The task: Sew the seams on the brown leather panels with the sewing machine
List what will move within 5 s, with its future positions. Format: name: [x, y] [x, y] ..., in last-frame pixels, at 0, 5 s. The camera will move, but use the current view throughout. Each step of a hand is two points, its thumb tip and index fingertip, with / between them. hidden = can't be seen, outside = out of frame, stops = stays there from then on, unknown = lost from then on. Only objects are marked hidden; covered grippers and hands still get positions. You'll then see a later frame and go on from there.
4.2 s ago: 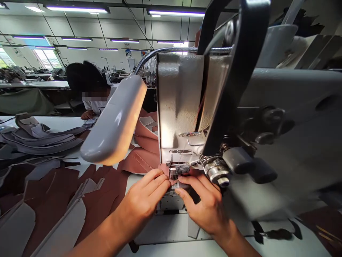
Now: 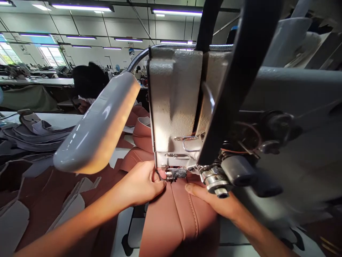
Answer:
brown leather panel: [179, 214] [194, 225]
left hand: [159, 184]/[157, 184] [184, 244]/[182, 251]

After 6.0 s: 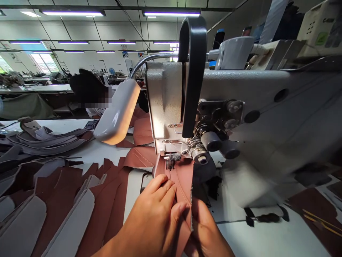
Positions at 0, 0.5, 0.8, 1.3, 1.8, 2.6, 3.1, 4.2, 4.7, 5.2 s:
brown leather panel: [181, 180] [178, 172] [176, 169] [165, 167] [164, 167] [147, 131] [149, 127] [143, 130] stops
brown leather panel: hidden hidden hidden hidden hidden hidden hidden [68, 240] outside [179, 205]
left hand: [179, 203]/[183, 210] [178, 200]/[183, 202] [175, 195]/[184, 187] [164, 191]/[173, 183] [161, 193]/[171, 182] [161, 173]/[167, 170] [161, 171]/[166, 170] [73, 222]/[80, 203] [125, 205]/[128, 204] [175, 198]/[169, 200]

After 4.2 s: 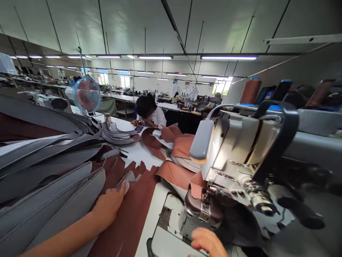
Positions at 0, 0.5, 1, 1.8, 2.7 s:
brown leather panel: [118, 211] outside [219, 242] [212, 224] [212, 230]
left hand: [124, 199]/[129, 187] [173, 207]/[172, 209] [216, 232]/[208, 229] [206, 197]/[194, 194] [203, 193]/[198, 193]

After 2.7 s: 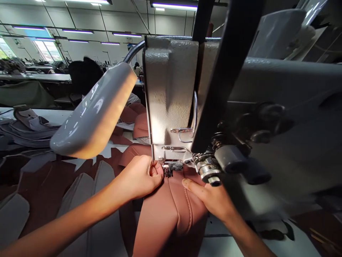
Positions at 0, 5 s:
brown leather panel: [171, 211] [180, 200]
left hand: [161, 174]/[155, 177] [176, 228]/[177, 232]

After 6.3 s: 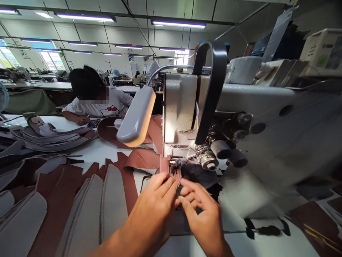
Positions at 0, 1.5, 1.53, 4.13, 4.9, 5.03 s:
brown leather panel: [160, 153] [154, 134] [154, 134] [150, 132] stops
brown leather panel: hidden hidden hidden [199, 232] [181, 207] [181, 206]
left hand: [174, 195]/[182, 186] [166, 174]/[172, 175] [166, 174]/[172, 175] [190, 240]/[181, 234] [176, 182]/[165, 172] [177, 180]/[165, 172]
right hand: [182, 196]/[178, 184] [177, 179]/[177, 169] [177, 179]/[177, 169] [205, 219]/[200, 202] [187, 174]/[184, 170] [188, 171]/[189, 174]

